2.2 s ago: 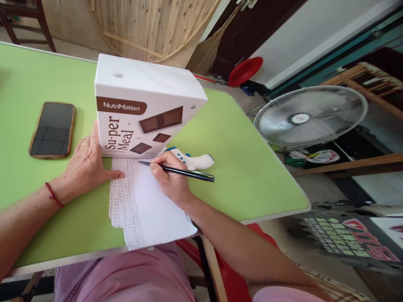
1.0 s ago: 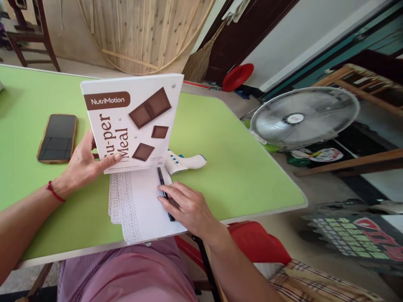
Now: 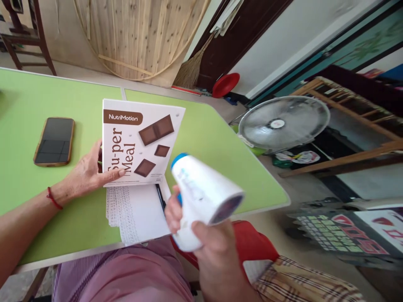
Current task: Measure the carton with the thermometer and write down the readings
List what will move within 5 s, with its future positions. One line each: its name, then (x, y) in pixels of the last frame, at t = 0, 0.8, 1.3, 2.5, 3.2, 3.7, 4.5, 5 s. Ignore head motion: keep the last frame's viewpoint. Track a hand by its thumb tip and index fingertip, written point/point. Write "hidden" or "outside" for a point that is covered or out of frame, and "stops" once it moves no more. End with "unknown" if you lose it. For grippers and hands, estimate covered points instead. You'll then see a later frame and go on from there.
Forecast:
white Super Meal carton: (140, 143) (142, 141) (141, 141) (140, 141) (137, 142) (137, 142) (128, 120) (130, 123)
white and blue infrared thermometer: (200, 197) (155, 195) (156, 194) (154, 195) (190, 176) (174, 172) (178, 170) (178, 170)
black pen: (161, 197) (161, 197) (161, 197) (161, 197) (161, 197) (161, 197) (153, 179) (171, 191)
left hand: (127, 171)/(117, 146) (128, 173)/(121, 149) (128, 172)/(120, 148) (127, 173)/(119, 149) (126, 171)/(114, 148) (123, 170)/(112, 147) (116, 154)/(102, 132) (117, 168)/(109, 138)
right hand: (181, 210)/(173, 196) (140, 207)/(139, 207) (141, 206)/(138, 201) (138, 206)/(136, 202) (173, 187)/(177, 175) (177, 177)/(164, 162) (158, 188)/(146, 180) (155, 191)/(155, 183)

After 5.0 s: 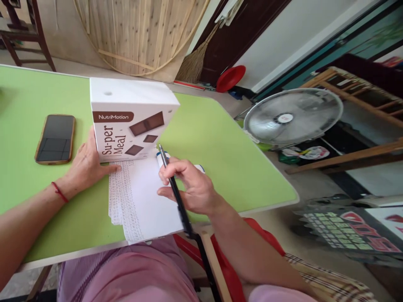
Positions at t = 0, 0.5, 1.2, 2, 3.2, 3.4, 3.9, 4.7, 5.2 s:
black pen: (174, 190) (169, 178) (164, 175) (166, 175) stops
left hand: (118, 166)/(109, 135) (121, 177)/(103, 136) stops
right hand: (157, 188)/(157, 181) (141, 173)/(143, 172) (140, 169)/(141, 175) (142, 168)/(144, 174) stops

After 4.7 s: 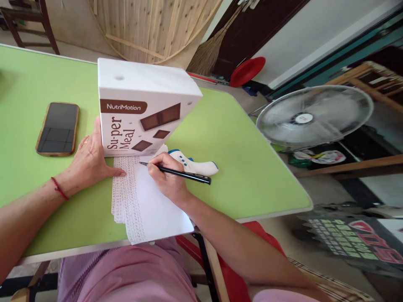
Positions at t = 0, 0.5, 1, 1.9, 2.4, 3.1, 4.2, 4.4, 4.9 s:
white Super Meal carton: (144, 108) (144, 108) (144, 108) (137, 112) (145, 127) (149, 129) stops
white and blue infrared thermometer: (191, 165) (191, 165) (191, 165) (191, 165) (191, 165) (249, 177) (162, 186) stops
black pen: (176, 172) (174, 172) (188, 185) (160, 177) (166, 188) stops
left hand: (122, 173)/(111, 127) (123, 174)/(110, 122) (123, 172)/(110, 125) (123, 144)/(108, 113) (132, 157)/(121, 128) (132, 160)/(128, 139) stops
right hand: (150, 164)/(151, 169) (150, 164)/(151, 169) (157, 164)/(155, 167) (163, 195)/(151, 188) (181, 185)/(170, 178) (207, 191)/(199, 172) (144, 200)/(144, 195) (144, 200)/(143, 198) (143, 200)/(144, 204)

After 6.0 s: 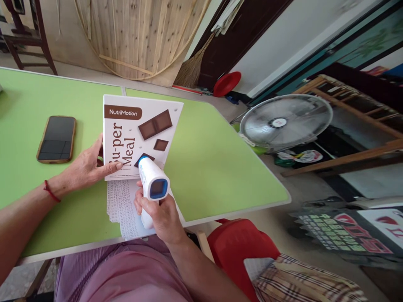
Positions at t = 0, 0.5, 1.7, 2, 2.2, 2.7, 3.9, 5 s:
white Super Meal carton: (140, 137) (140, 139) (129, 121) (132, 125) (129, 124) (130, 125) (134, 121) (135, 121)
white and blue infrared thermometer: (152, 186) (195, 173) (174, 162) stops
black pen: (157, 189) (157, 189) (153, 180) (152, 179) (147, 191) (159, 168) (164, 175) (166, 175)
left hand: (124, 166)/(120, 145) (124, 167)/(118, 141) (118, 156)/(107, 139) (114, 154)/(107, 132) (114, 157)/(107, 128) (118, 178)/(108, 132) (114, 159)/(113, 146) (116, 160)/(114, 143)
right hand: (137, 200)/(138, 201) (176, 184)/(173, 178) (160, 175)/(150, 169) (163, 174)/(150, 171) (157, 176)/(154, 182) (138, 173)/(135, 172) (139, 171)/(141, 175) (139, 170)/(144, 175)

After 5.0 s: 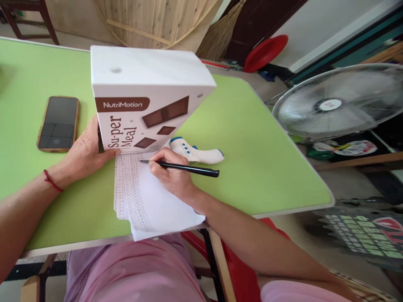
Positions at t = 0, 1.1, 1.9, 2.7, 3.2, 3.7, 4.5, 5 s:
white Super Meal carton: (147, 101) (147, 101) (146, 101) (146, 101) (146, 101) (144, 104) (146, 124) (144, 123)
white and blue infrared thermometer: (195, 154) (195, 154) (195, 154) (195, 154) (195, 154) (195, 154) (189, 153) (257, 209)
black pen: (181, 168) (183, 167) (186, 167) (182, 167) (195, 191) (172, 201) (169, 190) (169, 190)
left hand: (123, 150)/(120, 130) (117, 150)/(118, 126) (116, 151)/(118, 128) (118, 150)/(120, 125) (120, 151)/(117, 120) (124, 146)/(111, 117) (129, 167)/(129, 134) (130, 166)/(127, 139)
right hand: (149, 161)/(154, 166) (153, 161)/(156, 167) (156, 160)/(159, 166) (153, 160)/(156, 165) (160, 166)/(154, 170) (164, 195)/(160, 181) (198, 160)/(186, 141) (197, 210)/(195, 173)

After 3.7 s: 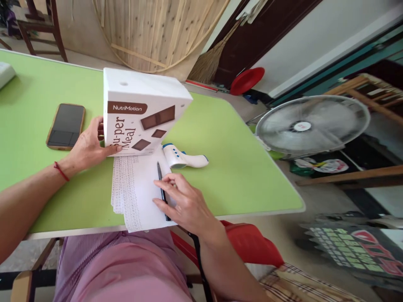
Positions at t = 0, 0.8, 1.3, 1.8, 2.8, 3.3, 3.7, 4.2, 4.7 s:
white Super Meal carton: (142, 113) (143, 129) (142, 128) stops
white and blue infrared thermometer: (183, 159) (180, 158) (215, 184) (160, 177) (159, 177) (159, 177) (159, 177) (156, 177) (183, 175)
black pen: (162, 191) (160, 182) stops
left hand: (123, 147)/(114, 122) (127, 165)/(129, 137) (128, 164)/(127, 142) (128, 161)/(126, 143) (128, 159)/(130, 137) (128, 159)/(129, 139) (128, 159)/(129, 139) (128, 160)/(129, 136) (128, 159)/(128, 140)
right hand: (158, 193)/(154, 181) (189, 165)/(179, 148) (182, 199)/(182, 169) (144, 187)/(141, 180) (142, 186)/(141, 182) (143, 186)/(142, 181) (141, 188)/(142, 189) (139, 187)/(141, 185) (167, 192)/(160, 169)

